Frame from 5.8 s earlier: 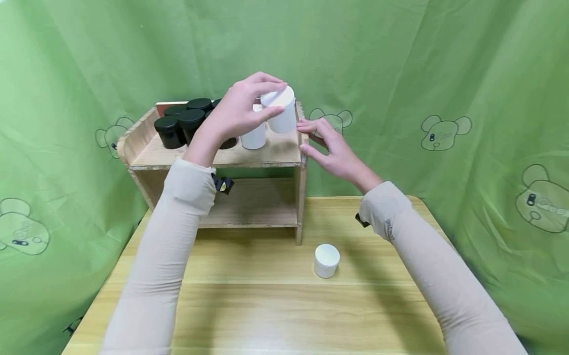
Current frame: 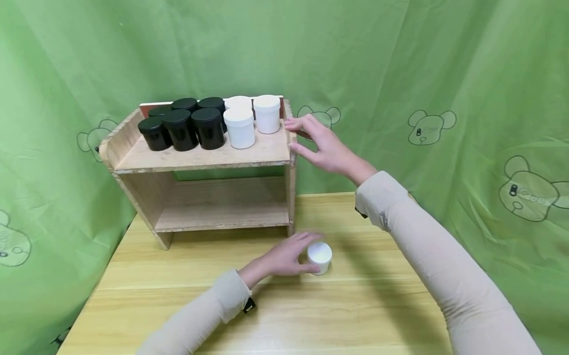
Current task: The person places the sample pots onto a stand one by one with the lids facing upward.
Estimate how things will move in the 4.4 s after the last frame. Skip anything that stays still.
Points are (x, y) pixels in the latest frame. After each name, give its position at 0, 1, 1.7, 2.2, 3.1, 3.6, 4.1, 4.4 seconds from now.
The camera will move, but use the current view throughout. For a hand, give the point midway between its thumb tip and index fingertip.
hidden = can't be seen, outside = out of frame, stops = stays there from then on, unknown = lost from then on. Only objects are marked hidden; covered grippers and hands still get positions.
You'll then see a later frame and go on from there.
white sample pot: (319, 258) (317, 263) (313, 268) (306, 257) (288, 227) (285, 207) (275, 176) (268, 156)
left hand: (336, 252) (335, 258) (330, 263) (321, 254) (304, 221) (300, 201) (289, 170) (282, 149)

